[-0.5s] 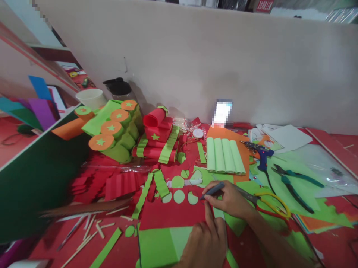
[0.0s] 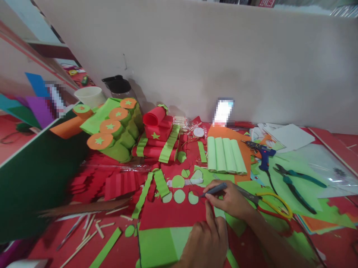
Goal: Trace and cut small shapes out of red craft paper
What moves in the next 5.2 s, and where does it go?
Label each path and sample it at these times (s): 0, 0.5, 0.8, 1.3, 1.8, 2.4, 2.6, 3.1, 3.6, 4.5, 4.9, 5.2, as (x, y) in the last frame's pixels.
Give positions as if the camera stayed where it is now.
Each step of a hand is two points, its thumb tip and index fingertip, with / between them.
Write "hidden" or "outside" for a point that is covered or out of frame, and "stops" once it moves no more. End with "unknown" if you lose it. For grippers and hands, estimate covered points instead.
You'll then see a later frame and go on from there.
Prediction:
dark gray pen: (215, 189) (216, 188) (216, 187) (219, 184) (221, 185) (234, 182) (229, 195) (220, 196) (218, 200) (222, 182) (218, 181) (218, 186)
left hand: (218, 229)/(214, 228) (218, 228)/(214, 225) (218, 229)/(214, 225) (217, 229)/(214, 225) (217, 228)/(214, 225) (214, 230)/(214, 219) (210, 222)/(214, 207) (206, 205)/(208, 203) (205, 209)/(207, 203) (180, 179)/(183, 177) (182, 182)/(185, 184) (198, 199)/(202, 194)
right hand: (208, 194)/(204, 194) (208, 193)/(206, 193) (209, 191)/(208, 192) (210, 189)/(211, 191) (211, 189)/(214, 193) (221, 182)/(217, 180) (222, 193)/(216, 194) (217, 204)/(213, 198) (215, 208)/(212, 201) (222, 189)/(216, 189) (222, 193)/(216, 194) (215, 197)/(213, 196)

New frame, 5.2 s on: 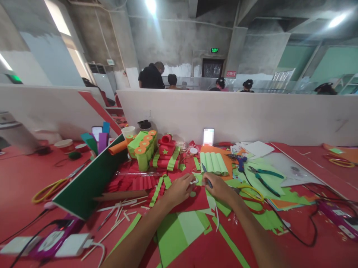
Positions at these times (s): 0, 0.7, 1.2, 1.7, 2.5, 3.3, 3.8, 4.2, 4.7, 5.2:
red paper sheet with round holes: (187, 203) (187, 203) (187, 203) (187, 203) (187, 203) (187, 203) (184, 204) (187, 196) (202, 199) (204, 200)
left hand: (194, 185)/(196, 183) (194, 181)/(193, 182) (193, 180)/(190, 181) (193, 183)/(193, 183) (199, 184)/(200, 185) (196, 197)/(198, 182) (196, 188)/(194, 191) (191, 172)/(187, 174) (190, 172)/(191, 174) (195, 182)/(191, 182)
right hand: (206, 186)/(204, 185) (207, 177)/(204, 165) (206, 180)/(205, 178) (207, 181)/(206, 181) (202, 183)/(202, 182) (212, 182)/(210, 183) (209, 180)/(205, 180) (204, 183)/(205, 184) (207, 175)/(207, 176) (208, 178)/(205, 176)

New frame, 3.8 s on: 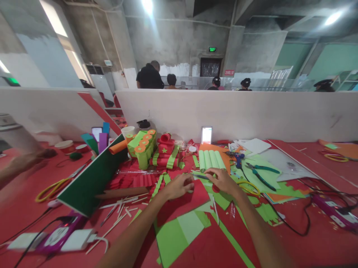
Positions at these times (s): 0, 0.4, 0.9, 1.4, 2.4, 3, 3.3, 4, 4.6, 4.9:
red paper sheet with round holes: (183, 199) (186, 191) (200, 194) (202, 195) (203, 182) (203, 178) (200, 173) stops
yellow and red handled scissors: (243, 187) (243, 187) (243, 187) (243, 187) (231, 171) (206, 184) (204, 184) (199, 183) stops
left hand: (194, 184)/(192, 187) (189, 169)/(186, 170) (188, 168)/(189, 170) (193, 178)/(189, 179) (190, 171)/(185, 174) (187, 167)/(184, 169) stops
right hand: (207, 176)/(203, 176) (202, 178)/(203, 179) (205, 171)/(205, 172) (206, 174)/(203, 173) (237, 181)/(229, 168) (206, 180)/(203, 189) unknown

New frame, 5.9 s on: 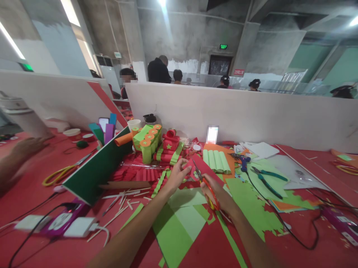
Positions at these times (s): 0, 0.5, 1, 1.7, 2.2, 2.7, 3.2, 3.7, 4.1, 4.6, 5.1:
red paper sheet with round holes: (205, 173) (204, 171) (203, 172) (202, 171) (200, 174) (200, 175) (200, 175) (200, 175) (201, 170) (199, 170) (198, 173)

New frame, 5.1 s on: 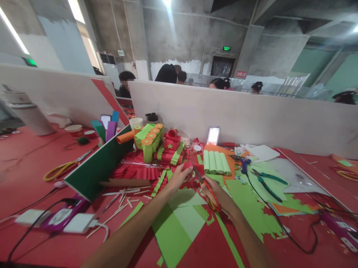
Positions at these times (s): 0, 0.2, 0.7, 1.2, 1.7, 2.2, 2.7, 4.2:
red paper sheet with round holes: (199, 173) (198, 174) (198, 175) (197, 176) (198, 175) (205, 164) (206, 166) (191, 205)
yellow and red handled scissors: (203, 183) (203, 183) (204, 183) (204, 183) (205, 181) (211, 176) (216, 177) (204, 193)
left hand: (195, 167)/(192, 172) (196, 167)/(192, 172) (197, 169)/(193, 174) (197, 170)/(193, 175) (198, 172)/(194, 174) (202, 182)/(199, 166) (203, 180)/(203, 181) (198, 175)/(192, 176)
right hand: (200, 184)/(200, 186) (201, 185)/(201, 186) (200, 184)/(200, 186) (199, 185)/(200, 187) (200, 183)/(202, 185) (214, 176)/(206, 175) (225, 174)/(209, 179) (200, 185)/(198, 192)

